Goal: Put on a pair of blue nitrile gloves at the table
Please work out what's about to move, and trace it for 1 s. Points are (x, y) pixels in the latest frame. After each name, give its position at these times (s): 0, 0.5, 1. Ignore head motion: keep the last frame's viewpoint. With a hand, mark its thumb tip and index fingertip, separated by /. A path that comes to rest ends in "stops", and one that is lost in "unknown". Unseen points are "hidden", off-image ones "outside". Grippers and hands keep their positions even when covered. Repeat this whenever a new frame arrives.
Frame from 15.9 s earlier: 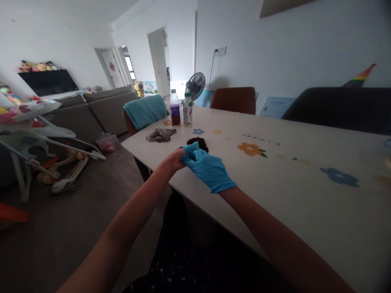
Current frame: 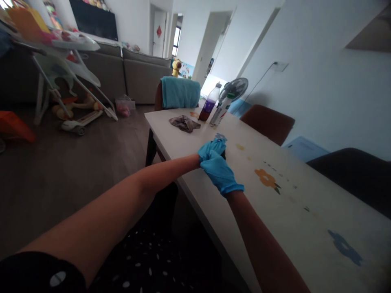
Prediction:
blue nitrile glove: (212, 148) (215, 148) (216, 161)
left hand: (218, 157)/(225, 147) (224, 158)/(228, 144) (227, 165)/(237, 159)

